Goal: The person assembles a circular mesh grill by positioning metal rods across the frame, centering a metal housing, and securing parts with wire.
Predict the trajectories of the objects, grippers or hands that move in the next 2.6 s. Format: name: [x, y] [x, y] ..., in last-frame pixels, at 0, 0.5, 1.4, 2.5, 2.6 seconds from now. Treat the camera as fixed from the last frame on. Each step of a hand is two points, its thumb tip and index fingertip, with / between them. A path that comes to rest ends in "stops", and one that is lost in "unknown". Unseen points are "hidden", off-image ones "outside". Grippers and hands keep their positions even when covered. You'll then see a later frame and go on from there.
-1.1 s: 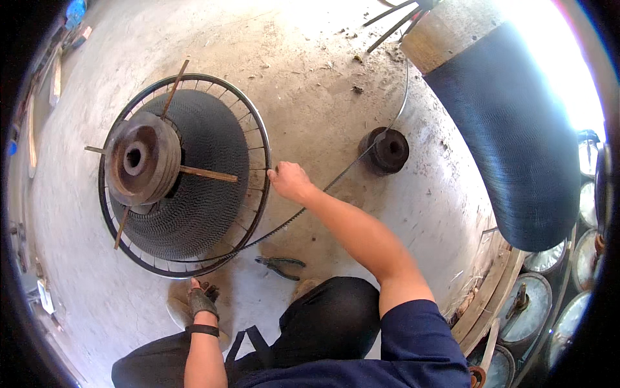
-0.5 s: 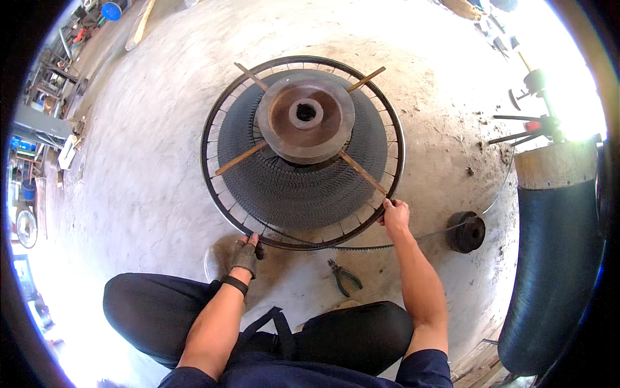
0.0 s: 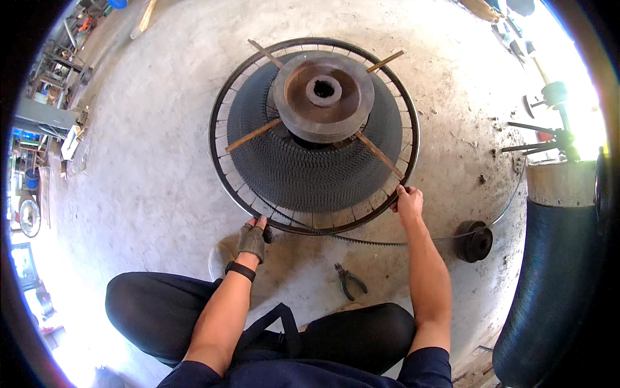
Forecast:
left hand: [263, 216]/[266, 219] [253, 210]/[259, 214] [307, 216]/[311, 225] [316, 250]/[316, 251] [325, 254]/[325, 255]
right hand: [400, 185]/[397, 194] [392, 195]/[394, 190] [473, 253]/[474, 261] [338, 292]/[349, 272] [343, 294]/[353, 276]

